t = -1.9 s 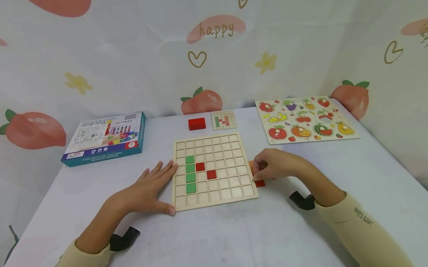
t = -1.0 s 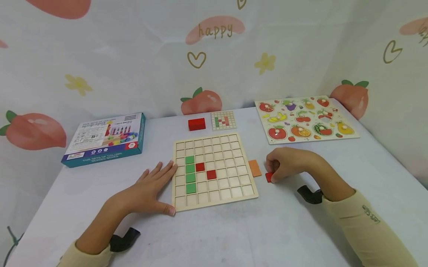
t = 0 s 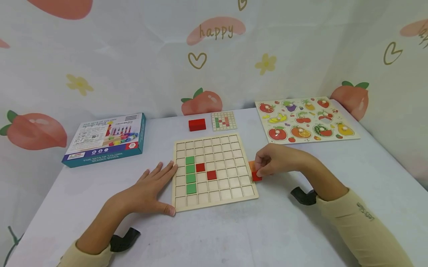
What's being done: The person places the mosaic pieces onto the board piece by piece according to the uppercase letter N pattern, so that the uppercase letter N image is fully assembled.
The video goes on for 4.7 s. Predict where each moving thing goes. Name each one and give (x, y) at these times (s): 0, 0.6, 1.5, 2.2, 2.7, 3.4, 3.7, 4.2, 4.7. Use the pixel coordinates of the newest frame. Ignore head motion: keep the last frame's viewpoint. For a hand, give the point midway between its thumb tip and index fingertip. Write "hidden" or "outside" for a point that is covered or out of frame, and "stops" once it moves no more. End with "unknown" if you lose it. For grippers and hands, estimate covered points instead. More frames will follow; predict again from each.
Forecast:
red square tile: (257, 177) (234, 176) (223, 182) stops
orange square tile: (252, 165) (252, 165) (252, 165) (252, 165) (252, 165) (251, 166) (252, 165) (245, 161) (233, 163)
right hand: (257, 175) (234, 174) (223, 179) (226, 179) (250, 159) (252, 166) (252, 165) (244, 160) (232, 162)

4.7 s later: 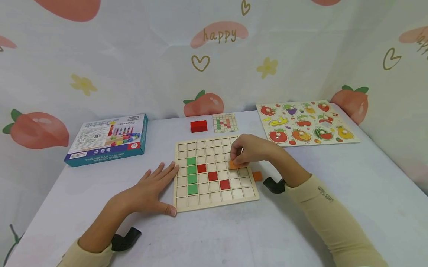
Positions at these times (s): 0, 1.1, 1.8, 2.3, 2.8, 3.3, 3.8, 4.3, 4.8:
orange square tile: (234, 165) (225, 174) stops
orange square tile: (288, 168) (288, 168) (288, 168) (288, 168) (287, 170) (268, 186) (265, 182) (264, 175) (259, 166)
right hand: (233, 163) (223, 172) (222, 173) (260, 160) (282, 175) (268, 190) (263, 186) (262, 183) (254, 171)

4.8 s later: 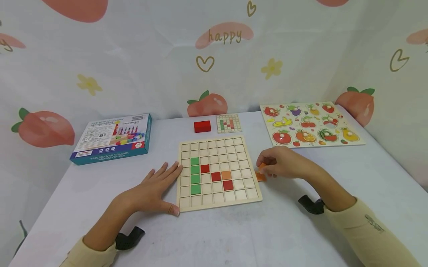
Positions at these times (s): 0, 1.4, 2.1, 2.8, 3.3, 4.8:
orange square tile: (263, 167) (226, 164) stops
orange square tile: (261, 177) (261, 177) (261, 177) (260, 177) (262, 177) (225, 158)
right hand: (258, 172) (223, 163) (226, 164) (260, 180) (262, 179) (224, 155)

